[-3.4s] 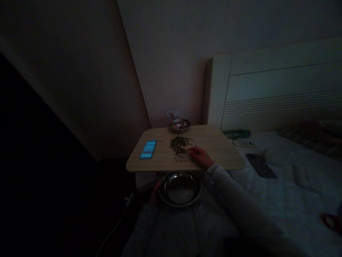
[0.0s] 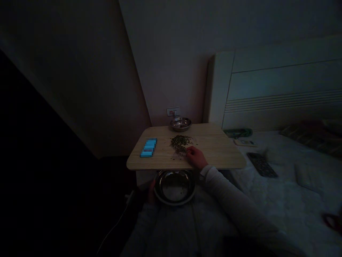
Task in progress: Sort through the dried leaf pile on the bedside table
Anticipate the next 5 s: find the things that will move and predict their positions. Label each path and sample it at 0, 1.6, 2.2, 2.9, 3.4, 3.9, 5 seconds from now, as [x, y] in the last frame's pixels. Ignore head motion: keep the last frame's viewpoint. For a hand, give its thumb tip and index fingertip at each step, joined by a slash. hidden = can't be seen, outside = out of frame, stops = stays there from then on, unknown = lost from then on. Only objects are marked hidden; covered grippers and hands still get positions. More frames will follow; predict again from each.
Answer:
clear plastic scraper: [181, 154] [176, 160] [189, 149] [185, 153] [185, 157] [185, 159] [188, 151]
right hand: [187, 154]/[185, 152] [183, 160]/[181, 157] [194, 149]/[193, 148] [194, 153]/[192, 151] [193, 155]/[191, 154] [192, 157]/[190, 156] [193, 152]/[191, 150]

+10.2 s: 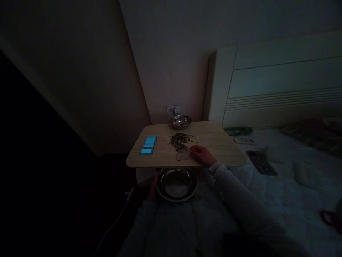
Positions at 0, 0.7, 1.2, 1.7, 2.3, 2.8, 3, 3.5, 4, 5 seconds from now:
clear plastic scraper: [183, 154] [183, 155] [184, 155] [185, 152] [185, 153] [183, 155] [183, 156] [187, 153] [190, 149] [186, 156]

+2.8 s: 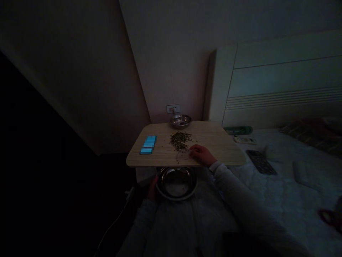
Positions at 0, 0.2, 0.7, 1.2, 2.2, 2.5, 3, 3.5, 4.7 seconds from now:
clear plastic scraper: [183, 154] [183, 155] [186, 153] [190, 148] [185, 156] [185, 157] [191, 147] [178, 156] [190, 157]
right hand: [191, 153]/[189, 151] [191, 154]/[189, 152] [193, 152]/[191, 151] [196, 149]/[194, 148] [193, 153]/[191, 152] [193, 154]/[191, 153] [194, 151]/[194, 146] [184, 160]/[179, 158] [193, 163]/[189, 160]

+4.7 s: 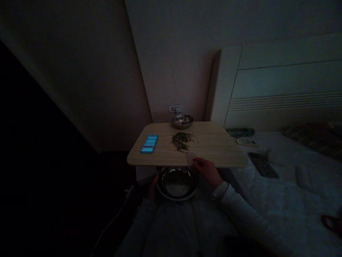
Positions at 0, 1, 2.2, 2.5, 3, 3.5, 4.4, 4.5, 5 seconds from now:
large steel bowl: [177, 183] [177, 183] [178, 183] [178, 184] [177, 183] [177, 183] [186, 182] [188, 182] [191, 182]
clear plastic scraper: [191, 158] [198, 147] [205, 138] [203, 138] [204, 141] [208, 143] [210, 149] [210, 147] [208, 149]
left hand: [159, 174]/[162, 174] [160, 174]/[162, 175] [160, 174]/[163, 174] [160, 174]/[163, 175] [160, 174]/[163, 175] [160, 174]/[164, 174] [169, 176]/[172, 174] [170, 176]/[173, 173] [174, 180]/[175, 171]
right hand: [194, 164]/[190, 161] [208, 152]/[203, 151] [212, 141]/[208, 136] [212, 139]/[208, 137] [212, 140]/[208, 139] [216, 141]/[212, 141] [219, 149]/[215, 149] [220, 149]/[216, 147] [217, 150]/[212, 149]

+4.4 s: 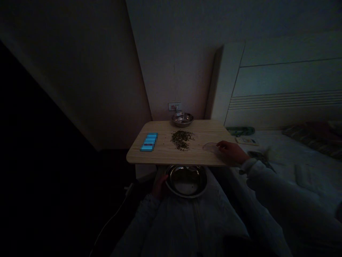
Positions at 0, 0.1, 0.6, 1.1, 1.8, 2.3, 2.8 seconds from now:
clear plastic scraper: [210, 147] [210, 146] [208, 148] [202, 153] [209, 145] [206, 144] [205, 144]
right hand: [219, 148]/[215, 147] [220, 147]/[216, 146] [217, 148]/[213, 147] [211, 154]/[207, 154] [218, 148]/[213, 146] [214, 147]/[209, 145] [213, 147]/[209, 145]

